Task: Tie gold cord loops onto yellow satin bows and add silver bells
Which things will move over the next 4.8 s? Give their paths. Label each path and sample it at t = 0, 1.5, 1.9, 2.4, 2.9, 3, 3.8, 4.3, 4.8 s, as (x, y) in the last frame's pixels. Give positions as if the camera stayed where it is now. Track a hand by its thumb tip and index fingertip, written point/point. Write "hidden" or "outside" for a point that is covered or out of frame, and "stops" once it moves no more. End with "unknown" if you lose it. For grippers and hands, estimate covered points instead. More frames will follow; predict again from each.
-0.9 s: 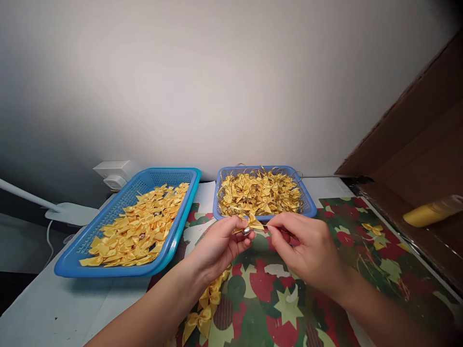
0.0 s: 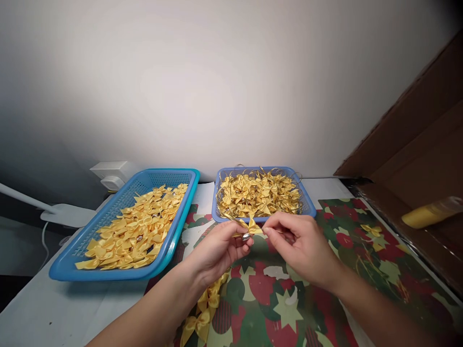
left hand: (247, 232)/(247, 229) (249, 229)/(241, 229) (250, 230)/(245, 232) (251, 225)/(243, 228) (253, 227)/(245, 230) (253, 228)/(245, 230) (249, 223)/(244, 224) (253, 226)/(245, 229) unknown
right hand: (268, 228)/(268, 242) (267, 225)/(266, 237) (270, 226)/(267, 238) (261, 226)/(262, 238) (257, 227)/(257, 238) (257, 227)/(256, 238) (259, 224)/(258, 234) (260, 225)/(259, 237) (257, 226)/(256, 237)

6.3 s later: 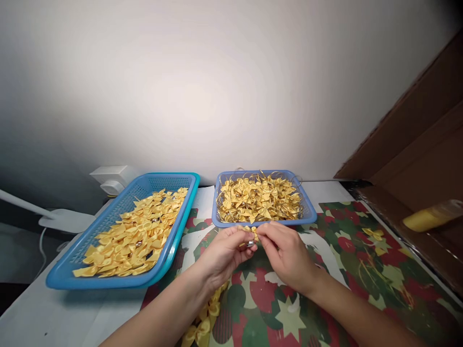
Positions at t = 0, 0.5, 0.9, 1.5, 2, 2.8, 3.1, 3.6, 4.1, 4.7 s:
yellow satin bow with silver bell: (253, 233) (248, 225) (252, 225) (253, 229) (251, 226) (245, 227) (254, 236) stops
gold cord: (258, 233) (255, 229) (259, 229) (261, 236) (261, 239) (285, 248) (295, 254) (276, 237) (268, 240) (267, 242)
left hand: (259, 236)/(253, 238) (253, 226)/(244, 230) (254, 228)/(244, 234) (252, 233)/(250, 239) (253, 229)/(245, 234) (252, 225)/(242, 226) (258, 238)/(250, 232) (263, 250)/(262, 234) (261, 235)/(257, 232) (257, 234)/(253, 234)
right hand: (262, 234)/(259, 246) (260, 232)/(257, 238) (264, 231)/(264, 237) (263, 229)/(257, 234) (282, 246)/(270, 253) (363, 262)/(365, 269) (383, 258)/(382, 257) (295, 250)/(281, 252) (274, 240)/(278, 256) (273, 245)/(279, 260)

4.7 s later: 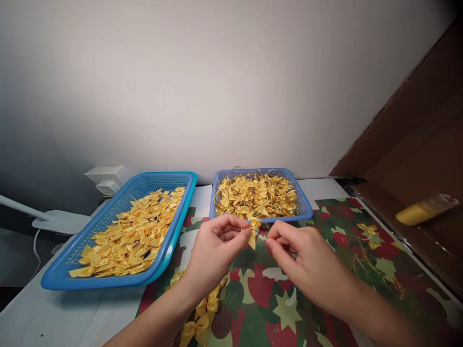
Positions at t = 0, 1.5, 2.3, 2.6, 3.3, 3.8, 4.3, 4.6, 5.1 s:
gold cord: (264, 238) (261, 237) (261, 232) (261, 232) (259, 236) (258, 235) (258, 235) (258, 235) (237, 225)
left hand: (254, 230)/(250, 230) (251, 224)/(246, 228) (250, 225)/(245, 227) (250, 227)/(246, 229) (250, 221)/(244, 226) stops
right hand: (269, 240)/(276, 255) (265, 241)/(269, 259) (265, 241)/(269, 259) (264, 240)/(268, 258) (262, 237)/(263, 253) stops

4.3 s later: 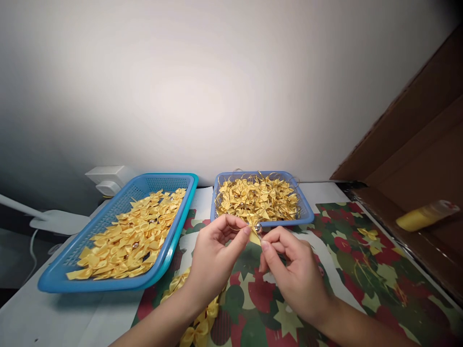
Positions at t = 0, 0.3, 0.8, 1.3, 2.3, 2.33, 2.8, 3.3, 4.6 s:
gold cord: (260, 239) (260, 239) (239, 229) (239, 227) (260, 241) (260, 241) (259, 242) (239, 221) (256, 250)
left hand: (252, 227)/(248, 232) (250, 228)/(248, 233) (251, 226)/(248, 231) (248, 231)/(247, 234) (253, 226)/(246, 234) (253, 226)/(246, 234) (246, 235)/(246, 240) (246, 237)/(248, 238) (253, 228)/(248, 233)

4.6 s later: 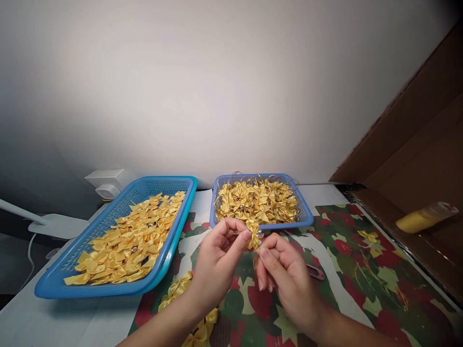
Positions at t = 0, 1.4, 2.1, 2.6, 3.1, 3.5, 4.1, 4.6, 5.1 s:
yellow satin bow with silver bell: (254, 234) (256, 234) (254, 229) (254, 226) (252, 227) (253, 230) (260, 244) (261, 253) (280, 250)
gold cord: (255, 254) (240, 231) (239, 238) (251, 257) (256, 256) (257, 255) (262, 253) (281, 234) (280, 233)
left hand: (252, 231)/(247, 236) (251, 241)/(252, 245) (259, 233)/(251, 249) (247, 235)/(247, 239) (250, 238)/(248, 245) (249, 239)/(247, 249) (257, 247)/(251, 258) (257, 260)/(251, 268) (255, 289)/(275, 240)
right hand: (261, 244)/(261, 261) (261, 242)/(261, 262) (255, 236)/(257, 254) (262, 232)/(261, 238) (257, 235)/(255, 234) (258, 232)/(259, 239) (270, 218)/(272, 226) (311, 193)/(315, 201) (280, 222)/(284, 228)

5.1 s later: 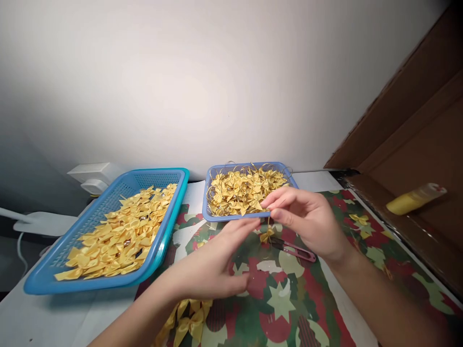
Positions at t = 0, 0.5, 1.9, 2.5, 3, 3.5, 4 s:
yellow satin bow with silver bell: (268, 237) (249, 240) hidden hidden hidden (248, 263) (252, 268)
gold cord: (269, 221) (245, 249) (249, 229) (253, 254) (258, 253) (249, 255) (254, 265)
left hand: (247, 274)/(266, 228) (243, 219)/(248, 217) (245, 235)/(236, 254) (245, 263)/(228, 271) (252, 235)/(245, 255) (254, 244)/(253, 267) (246, 259)/(246, 273)
right hand: (269, 209)/(273, 215) (248, 231)/(249, 237) (254, 216)/(258, 222) (257, 244)/(264, 244) (251, 228)/(249, 228) (251, 250)/(251, 256) (261, 247)/(260, 250)

